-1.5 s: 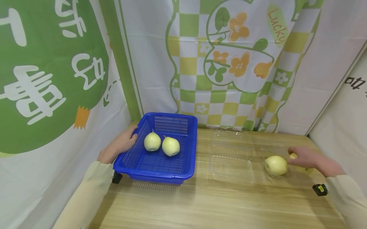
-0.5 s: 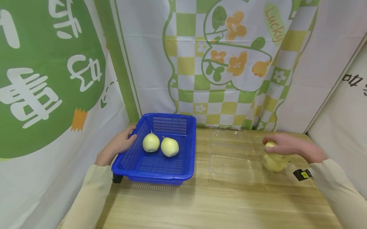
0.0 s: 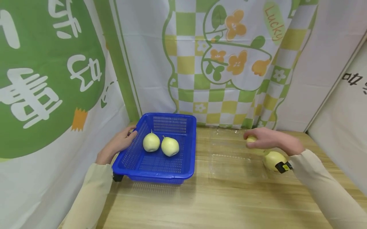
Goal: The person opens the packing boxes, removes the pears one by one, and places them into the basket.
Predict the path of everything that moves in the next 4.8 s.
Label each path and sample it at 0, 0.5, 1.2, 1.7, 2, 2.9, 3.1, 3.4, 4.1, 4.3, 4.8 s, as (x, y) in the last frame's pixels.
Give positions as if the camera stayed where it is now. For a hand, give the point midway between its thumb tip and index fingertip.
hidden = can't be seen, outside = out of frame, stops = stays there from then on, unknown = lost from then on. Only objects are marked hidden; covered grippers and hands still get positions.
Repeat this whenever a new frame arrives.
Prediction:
pale yellow pear: (257, 142) (241, 141) (215, 137) (197, 139) (186, 144) (163, 150) (159, 151) (154, 152) (150, 158) (150, 158) (151, 161)
right hand: (238, 141) (222, 141) (198, 139) (181, 142) (171, 144) (147, 150) (143, 151) (139, 152) (134, 159) stops

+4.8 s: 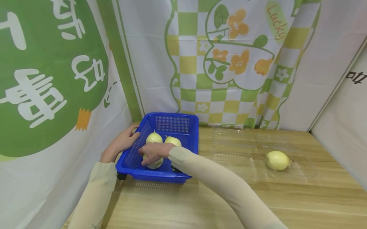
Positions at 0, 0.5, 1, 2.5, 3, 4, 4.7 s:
right hand: (138, 159) (137, 157) (141, 155) (171, 146) (189, 144) (230, 141) (253, 150)

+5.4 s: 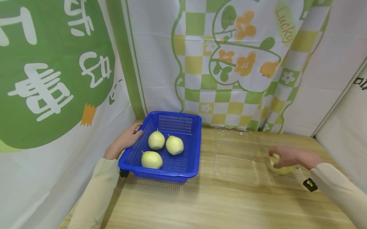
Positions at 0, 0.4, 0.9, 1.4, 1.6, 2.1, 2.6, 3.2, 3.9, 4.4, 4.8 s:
pale yellow pear: (282, 164) (282, 164) (282, 165) (281, 166) (282, 166) (284, 164) (285, 157) (272, 148) (250, 138) (228, 134) (214, 134)
right hand: (264, 161) (265, 163) (264, 164) (264, 166) (264, 166) (265, 165) (265, 157) (250, 145) (231, 138) (211, 138) (198, 138)

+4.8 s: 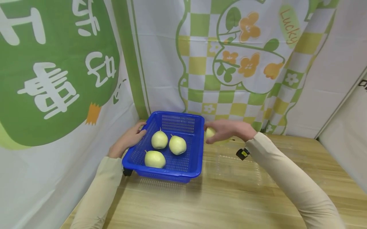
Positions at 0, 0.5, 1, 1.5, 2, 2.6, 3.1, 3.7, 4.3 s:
pale yellow pear: (218, 134) (201, 136) (187, 139) (176, 146) (173, 151) (174, 156) (175, 158) (173, 154) (173, 154)
right hand: (201, 139) (186, 139) (172, 142) (161, 147) (159, 152) (161, 157) (161, 156) (161, 142) unknown

